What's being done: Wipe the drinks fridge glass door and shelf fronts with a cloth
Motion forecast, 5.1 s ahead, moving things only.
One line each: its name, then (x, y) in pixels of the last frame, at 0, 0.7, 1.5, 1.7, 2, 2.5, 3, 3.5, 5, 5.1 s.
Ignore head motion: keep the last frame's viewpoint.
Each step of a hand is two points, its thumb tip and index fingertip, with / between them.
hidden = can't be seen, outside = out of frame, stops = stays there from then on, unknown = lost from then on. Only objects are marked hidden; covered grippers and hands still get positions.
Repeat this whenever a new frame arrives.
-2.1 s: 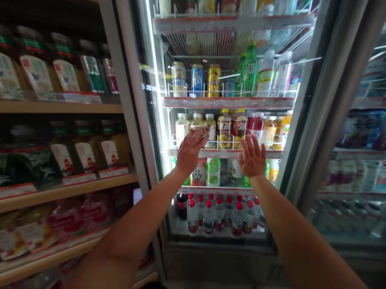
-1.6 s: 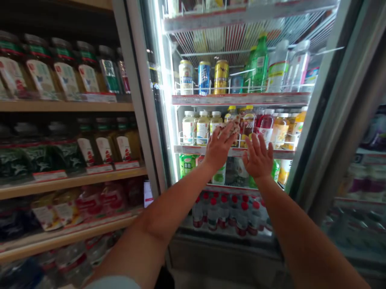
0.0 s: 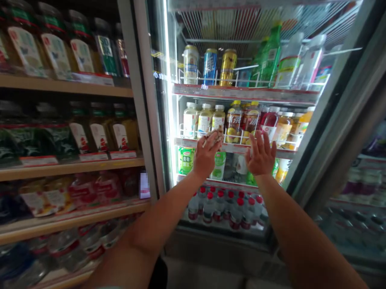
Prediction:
small beige patterned cloth: (215, 138) (221, 164) (230, 170) (231, 161) (232, 174) (230, 150) (236, 118) (248, 118) (235, 159) (227, 144)
left hand: (215, 151)/(222, 144) (216, 171)/(225, 169) (224, 179)/(233, 175) (228, 174)/(235, 170) (233, 185)/(239, 182) (230, 159)/(236, 154) (234, 133)/(243, 125) (243, 130)/(252, 125) (232, 168)/(238, 167) (227, 153)/(233, 152)

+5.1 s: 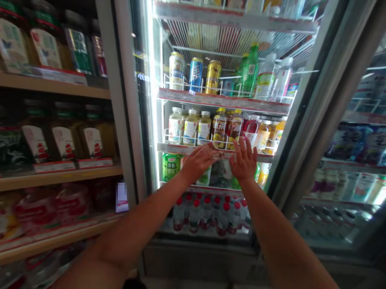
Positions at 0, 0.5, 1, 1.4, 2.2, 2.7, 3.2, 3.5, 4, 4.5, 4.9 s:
small beige patterned cloth: (213, 150) (217, 130) (204, 130) (199, 145) (218, 168) (226, 155) (226, 156) (230, 155) (221, 169) (208, 169) (206, 157)
left hand: (213, 159)/(219, 158) (215, 142)/(223, 137) (206, 143)/(215, 135) (200, 156)/(208, 151) (213, 179)/(221, 176) (229, 162)/(231, 161) (221, 161)/(228, 159) (200, 140)/(203, 124) stops
right hand: (232, 154)/(234, 140) (233, 154)/(235, 140) (232, 154)/(235, 140) (232, 154)/(235, 140) (233, 155)/(236, 141) (231, 157)/(236, 142) (228, 163)/(226, 151) (234, 159)/(233, 149) (224, 178)/(218, 167) (213, 179)/(203, 170) (211, 165)/(202, 156)

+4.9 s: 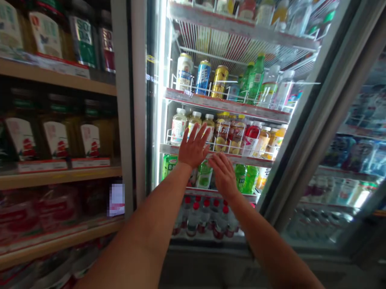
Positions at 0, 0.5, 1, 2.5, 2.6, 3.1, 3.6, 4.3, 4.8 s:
small beige patterned cloth: (212, 161) (241, 168) (269, 167) (220, 122) (233, 120) (266, 139) (258, 184) (228, 137) (236, 100)
right hand: (217, 169)/(210, 159) (241, 177)/(241, 167) (265, 173)/(273, 163) (225, 130)/(216, 118) (235, 129)/(229, 116) (266, 148)/(268, 136) (258, 186)/(259, 175) (230, 147)/(227, 134) (239, 108)/(235, 92)

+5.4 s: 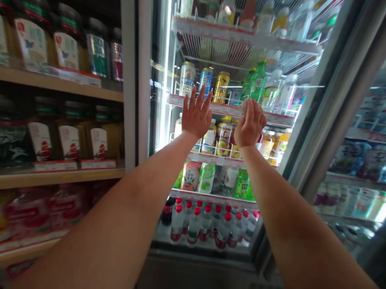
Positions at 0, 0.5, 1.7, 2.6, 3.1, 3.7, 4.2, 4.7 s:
small beige patterned cloth: (246, 108) (247, 110) (240, 113) (229, 97) (241, 92) (248, 108) (278, 112) (286, 114)
right hand: (246, 116)/(247, 100) (245, 116)/(250, 102) (241, 118)/(239, 105) (230, 107)/(227, 97) (242, 101)/(242, 88) (252, 111)/(244, 103) (278, 118)/(271, 110) (285, 118)/(282, 107)

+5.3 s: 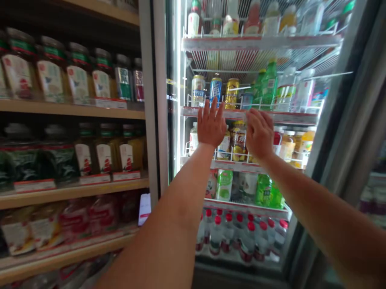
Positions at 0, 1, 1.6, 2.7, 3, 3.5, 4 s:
small beige patterned cloth: (249, 117) (238, 136) (237, 116) (263, 142) (252, 134) (236, 99) (281, 101)
right hand: (251, 123)/(245, 111) (244, 139)/(236, 130) (238, 123)/(232, 114) (265, 146)/(258, 137) (255, 138)/(249, 127) (240, 104)/(231, 94) (282, 106)/(278, 94)

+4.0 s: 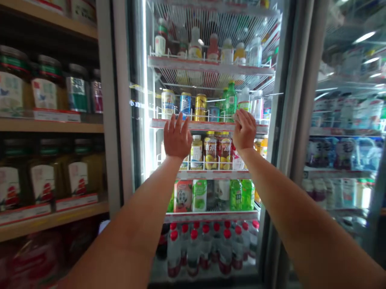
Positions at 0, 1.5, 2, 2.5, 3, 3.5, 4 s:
small beige patterned cloth: (237, 116) (201, 138) (202, 118) (241, 126) (250, 143) (218, 112) (193, 101)
right hand: (238, 120)/(234, 110) (203, 142)/(196, 134) (206, 124)/(197, 116) (242, 132)/(238, 121) (252, 148)/(249, 137) (219, 117)/(218, 102) (196, 106)/(190, 94)

